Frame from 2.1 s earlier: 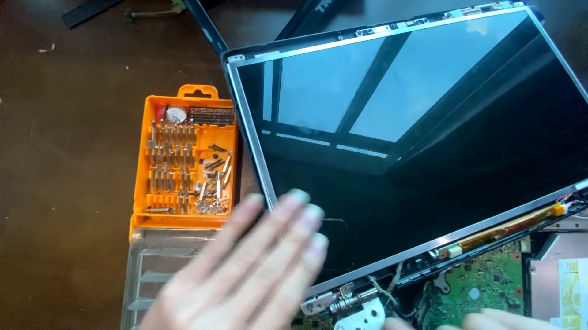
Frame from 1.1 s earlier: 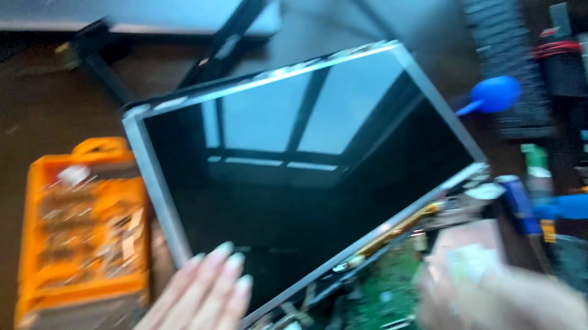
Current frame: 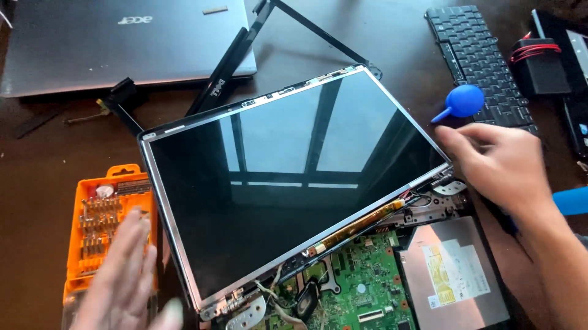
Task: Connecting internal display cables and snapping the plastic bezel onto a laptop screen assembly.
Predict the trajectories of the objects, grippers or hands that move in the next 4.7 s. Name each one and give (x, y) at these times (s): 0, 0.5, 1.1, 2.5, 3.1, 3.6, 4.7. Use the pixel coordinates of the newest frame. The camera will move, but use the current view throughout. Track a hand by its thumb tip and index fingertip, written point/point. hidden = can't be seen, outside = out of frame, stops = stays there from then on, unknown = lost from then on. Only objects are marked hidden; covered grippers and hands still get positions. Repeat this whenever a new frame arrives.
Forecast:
laptop screen assembly: (294, 179) (291, 175) (321, 170) (315, 186) stops
black plastic Dell screen bezel: (218, 87) (218, 87) (218, 87) (215, 28) (151, 31) (161, 40) (136, 10)
left hand: (174, 268)/(156, 223) (198, 223)/(160, 171) (180, 172)/(157, 147) (219, 28)/(215, 40) (160, 8)/(146, 7) (160, 106)/(74, 81) (101, 70)/(81, 101)
right hand: (441, 133)/(443, 146) (424, 110)/(441, 141) (454, 139)/(487, 187) (432, 182)/(466, 210) stops

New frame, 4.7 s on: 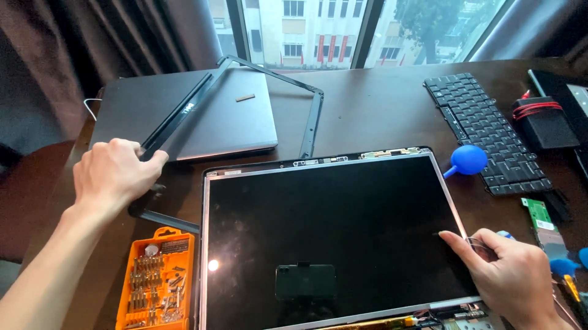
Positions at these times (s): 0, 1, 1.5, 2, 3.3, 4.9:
laptop screen assembly: (335, 240) (333, 240) (330, 235) (323, 228) (322, 222) (322, 222)
black plastic Dell screen bezel: (187, 108) (110, 20) (221, 86) (300, 132) (329, 197) (244, 247)
left hand: (159, 153)/(141, 176) (90, 84)/(83, 115) unknown
right hand: (445, 242)/(480, 269) (447, 242)/(473, 264) (448, 232)/(483, 260) (432, 236)/(479, 238) (489, 228)/(475, 237) (211, 117)/(220, 121)

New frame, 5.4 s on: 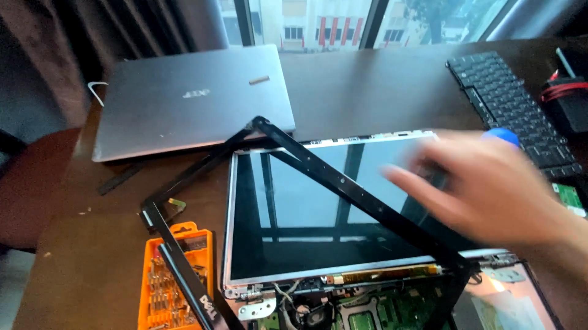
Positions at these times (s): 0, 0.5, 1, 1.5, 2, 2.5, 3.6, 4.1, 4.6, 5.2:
black plastic Dell screen bezel: (294, 257) (294, 257) (287, 244) (354, 201) (381, 172) (366, 205) (358, 201) (360, 209) (358, 210) (339, 212)

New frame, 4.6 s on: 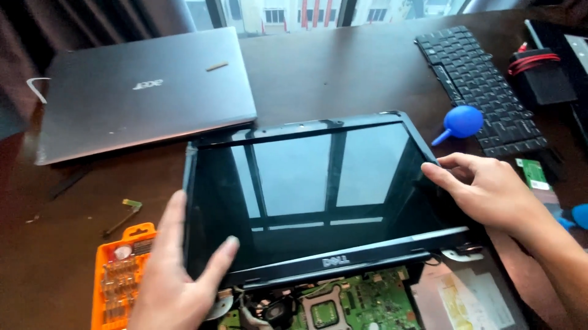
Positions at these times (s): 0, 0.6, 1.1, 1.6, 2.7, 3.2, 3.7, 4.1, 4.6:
laptop screen assembly: (320, 197) (320, 197) (320, 197) (320, 197) (320, 197) (320, 197) (319, 184) stops
black plastic Dell screen bezel: (320, 200) (306, 203) (306, 192) (306, 192) (306, 194) (309, 192) stops
left hand: (232, 240)/(179, 194) (222, 237)/(191, 210) (301, 298)/(282, 212) (302, 293)/(288, 209) (308, 305)/(329, 244) (383, 308)/(384, 237) (360, 271)/(370, 238) (383, 290)/(388, 236) (396, 275)/(396, 228)
right hand: (426, 170)/(431, 172) (455, 197)/(454, 189) (466, 232)/(451, 187) (461, 235)/(454, 194) (449, 205)/(446, 184) (446, 206)/(444, 185) (444, 206)/(441, 187) stops

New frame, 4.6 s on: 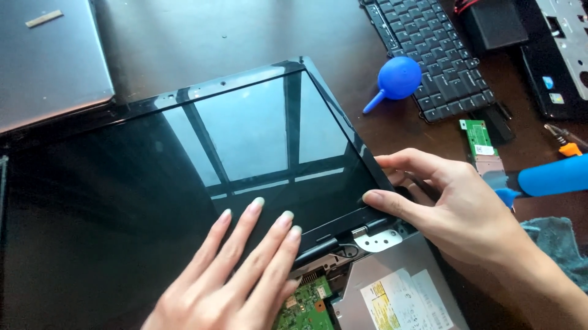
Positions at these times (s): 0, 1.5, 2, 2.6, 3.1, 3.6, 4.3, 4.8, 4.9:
laptop screen assembly: (184, 197) (201, 204) (196, 228) (192, 236) (224, 217) (197, 234) (212, 219) (198, 223) (194, 230)
black plastic Dell screen bezel: (186, 199) (198, 205) (189, 233) (198, 232) (191, 238) (177, 245) (177, 236) stops
left hand: (304, 300)/(302, 238) outside outside outside outside outside outside outside outside
right hand: (367, 197)/(361, 170) (345, 99)/(380, 143) (391, 116)/(433, 169) (391, 115)/(397, 153) (114, 30)/(185, 58) (81, 18)/(179, 92) outside/(1, 114) (59, 52)/(138, 75) (137, 20)/(227, 74)

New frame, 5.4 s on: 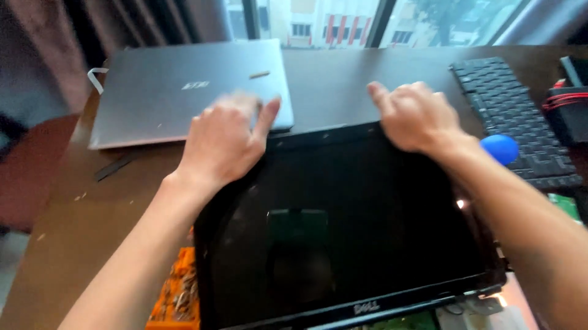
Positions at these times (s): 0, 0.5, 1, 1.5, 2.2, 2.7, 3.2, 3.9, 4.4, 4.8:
laptop screen assembly: (345, 225) (347, 219) (343, 214) (339, 214) (290, 231) (287, 224) (306, 220) (328, 217) (323, 226) (330, 227)
black plastic Dell screen bezel: (345, 225) (347, 219) (343, 214) (339, 214) (290, 231) (287, 224) (306, 220) (328, 217) (323, 226) (329, 227)
left hand: (271, 107)/(249, 130) (205, 241)/(205, 228) (212, 309)/(226, 258) (219, 292)/(222, 259) (199, 294)/(228, 262) (201, 310)/(224, 261) (211, 308)/(223, 260) (225, 298)/(222, 266) (259, 276)/(235, 243) (261, 281)/(237, 255)
right hand: (372, 86)/(391, 117) (384, 77)/(416, 129) (390, 74)/(428, 118) (387, 78)/(421, 115) outside/(218, 313) outside/(237, 312) outside/(258, 312) (409, 327)/(371, 288) (453, 319)/(419, 280) (340, 311)/(315, 270)

